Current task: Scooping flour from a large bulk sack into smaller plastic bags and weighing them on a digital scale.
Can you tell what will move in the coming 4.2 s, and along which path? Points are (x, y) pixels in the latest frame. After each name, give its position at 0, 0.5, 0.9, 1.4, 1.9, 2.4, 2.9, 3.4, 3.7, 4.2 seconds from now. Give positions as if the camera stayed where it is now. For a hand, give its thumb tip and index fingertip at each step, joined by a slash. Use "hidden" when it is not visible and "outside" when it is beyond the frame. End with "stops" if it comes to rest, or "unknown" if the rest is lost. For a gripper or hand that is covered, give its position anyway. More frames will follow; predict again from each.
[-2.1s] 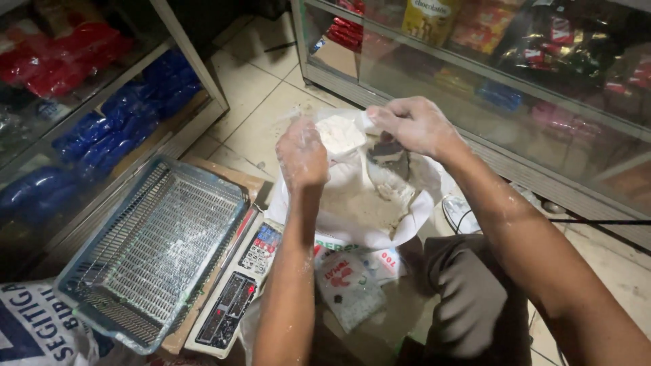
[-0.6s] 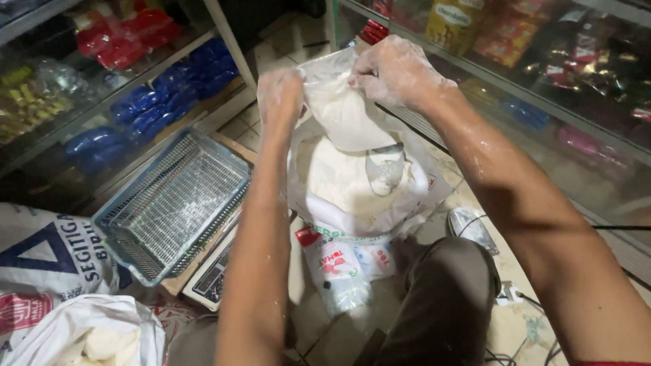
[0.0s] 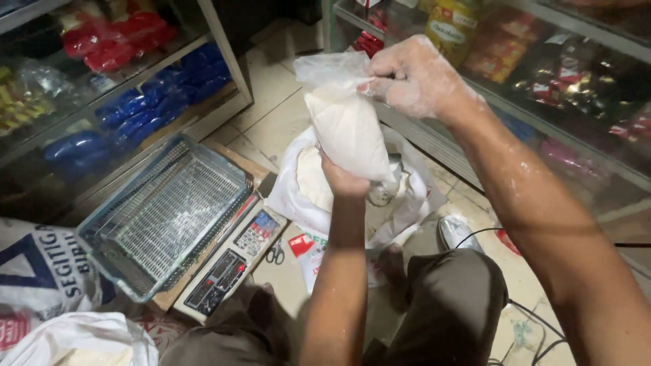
small clear plastic bag of flour: (346, 122) (349, 116) (336, 103) (360, 116) (367, 105) (360, 112) (355, 125) (217, 135) (159, 194) (170, 218)
left hand: (320, 147)/(345, 133) (326, 169)/(352, 153) (369, 183)/(350, 175) (339, 156)/(334, 156) (322, 157)/(343, 146) (312, 138)/(322, 140) (298, 111)/(294, 109) (162, 122)/(159, 121) (110, 182)/(116, 191) (138, 223)/(142, 231)
right hand: (362, 86)/(384, 90) (356, 76)/(388, 84) (355, 81)/(394, 83) (365, 81)/(405, 79) (378, 74)/(413, 77) (369, 82)/(404, 84) (367, 90)/(384, 91) (238, 86)/(262, 79) (166, 156)/(182, 150) (186, 199)/(187, 194)

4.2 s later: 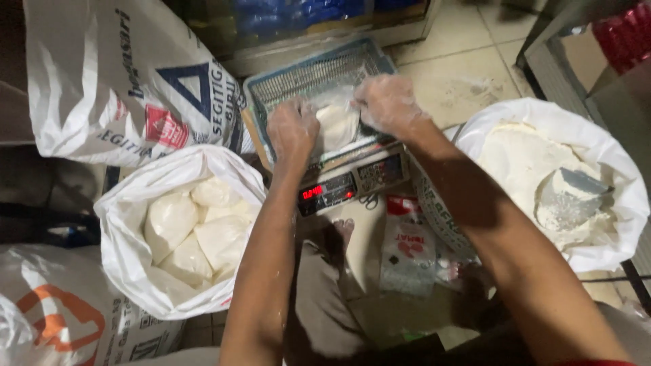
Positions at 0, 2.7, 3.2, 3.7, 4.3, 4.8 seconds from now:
metal flour scoop: (573, 199) (556, 197) (604, 161) (600, 155) (550, 113) (354, 82)
left hand: (309, 109)/(305, 117) (388, 329)/(394, 322) unknown
right hand: (357, 109)/(358, 105) (575, 176)/(576, 176) (621, 154)/(629, 157) (612, 158)/(627, 156) (560, 117)/(576, 122) (389, 61)/(390, 65)

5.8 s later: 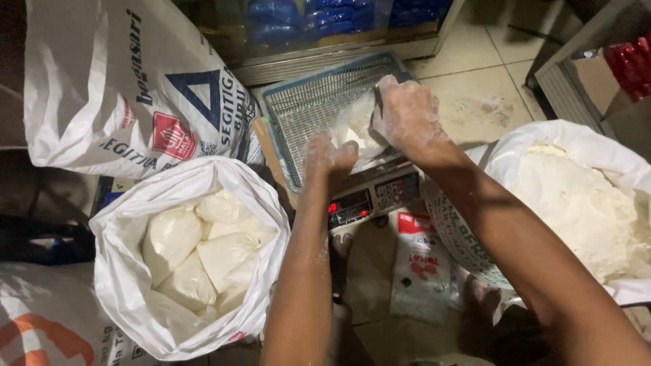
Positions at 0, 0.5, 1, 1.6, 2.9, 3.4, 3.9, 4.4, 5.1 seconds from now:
metal flour scoop: (366, 114) (381, 112) (393, 111) (459, 114) (514, 116) (374, 113) (371, 124) (370, 121) (381, 124)
left hand: (361, 153)/(346, 147) (335, 129)/(324, 125) (337, 122)/(315, 117) (364, 109)/(371, 105) (426, 125)/(439, 118) (326, 142)/(336, 148) (331, 146)/(324, 136) (332, 143)/(321, 130) (333, 151)/(325, 115)
right hand: (378, 108)/(388, 99) (407, 103)/(407, 97) (426, 111)/(424, 103) (500, 114)/(502, 115) (541, 124)/(552, 123) (380, 105)/(391, 100) (378, 113)/(392, 110) (381, 120)/(379, 106) (409, 118)/(408, 111)

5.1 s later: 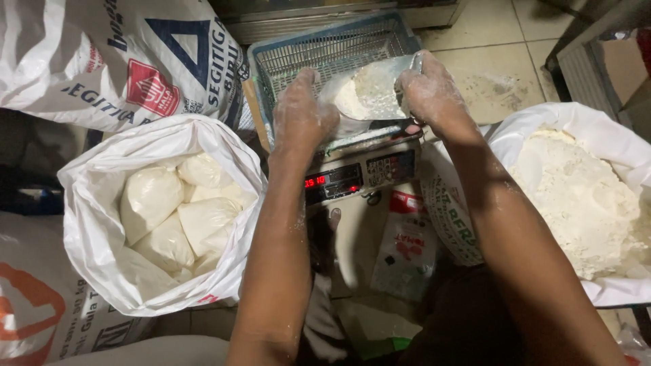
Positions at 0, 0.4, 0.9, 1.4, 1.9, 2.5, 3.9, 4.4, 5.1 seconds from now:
metal flour scoop: (374, 89) (379, 87) (390, 80) (516, 74) (642, 165) (454, 84) (392, 78) (391, 78) (422, 78)
left hand: (319, 116)/(314, 76) (325, 67)/(310, 71) (321, 65)/(309, 65) (332, 64)/(326, 70) (334, 80)/(311, 71) (299, 77)/(299, 85) (304, 59)/(314, 91) (304, 60)/(302, 77) (309, 58)/(318, 88)
right hand: (405, 85)/(406, 77) (410, 89)/(419, 60) (425, 82)/(423, 84) (545, 90)/(557, 70) outside (497, 82)/(505, 56) (425, 96)/(428, 58) (428, 95)/(428, 66) (462, 96)/(462, 75)

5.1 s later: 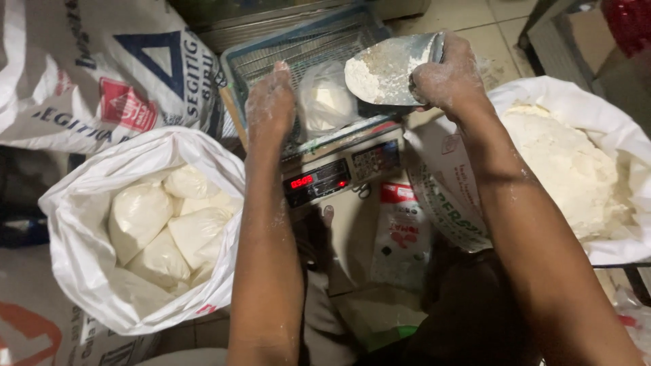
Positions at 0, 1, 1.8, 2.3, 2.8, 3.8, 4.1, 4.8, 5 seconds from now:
small clear plastic bag of flour: (325, 100) (325, 100) (329, 95) (328, 100) (330, 99) (327, 93) (335, 87) (332, 93) (332, 101)
metal flour scoop: (392, 71) (613, 135) (590, 151) stops
left hand: (279, 62)/(293, 91) (299, 62)/(280, 79) (318, 85)/(299, 89) (305, 96)/(302, 99) (306, 83)/(312, 75) (289, 74)/(295, 74) (330, 113)/(320, 96) (313, 70)/(311, 72) (327, 81)/(323, 80)
right hand: (433, 85)/(430, 64) (633, 128)/(641, 118) (469, 88)/(467, 72) (330, 85)/(332, 74) (331, 69)/(337, 46) (346, 48)/(338, 41) (364, 32)/(353, 28) (339, 91)/(334, 43) (324, 85)/(326, 78)

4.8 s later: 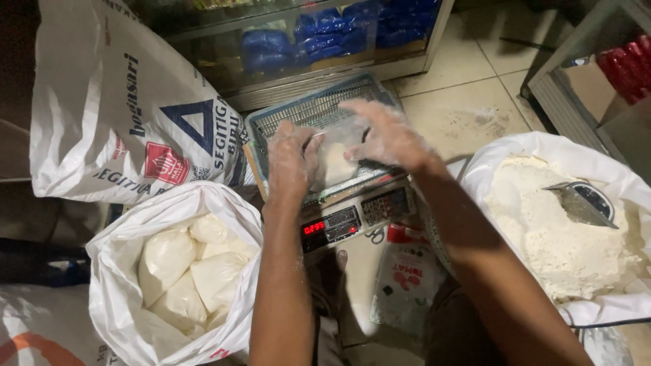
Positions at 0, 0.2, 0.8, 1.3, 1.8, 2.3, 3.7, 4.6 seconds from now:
left hand: (320, 138)/(319, 139) (333, 146)/(329, 144) (339, 166)/(326, 168) (331, 158)/(324, 160) (358, 173)/(337, 146) (354, 168)/(339, 165) (354, 152)/(350, 146) (350, 163)/(338, 151)
right hand: (343, 155)/(338, 116) (330, 148)/(333, 142) (325, 168)/(323, 151) (328, 163)/(323, 151) (334, 110)/(328, 109) (323, 144)/(317, 136) (339, 137)/(324, 121) (331, 161)/(313, 147)

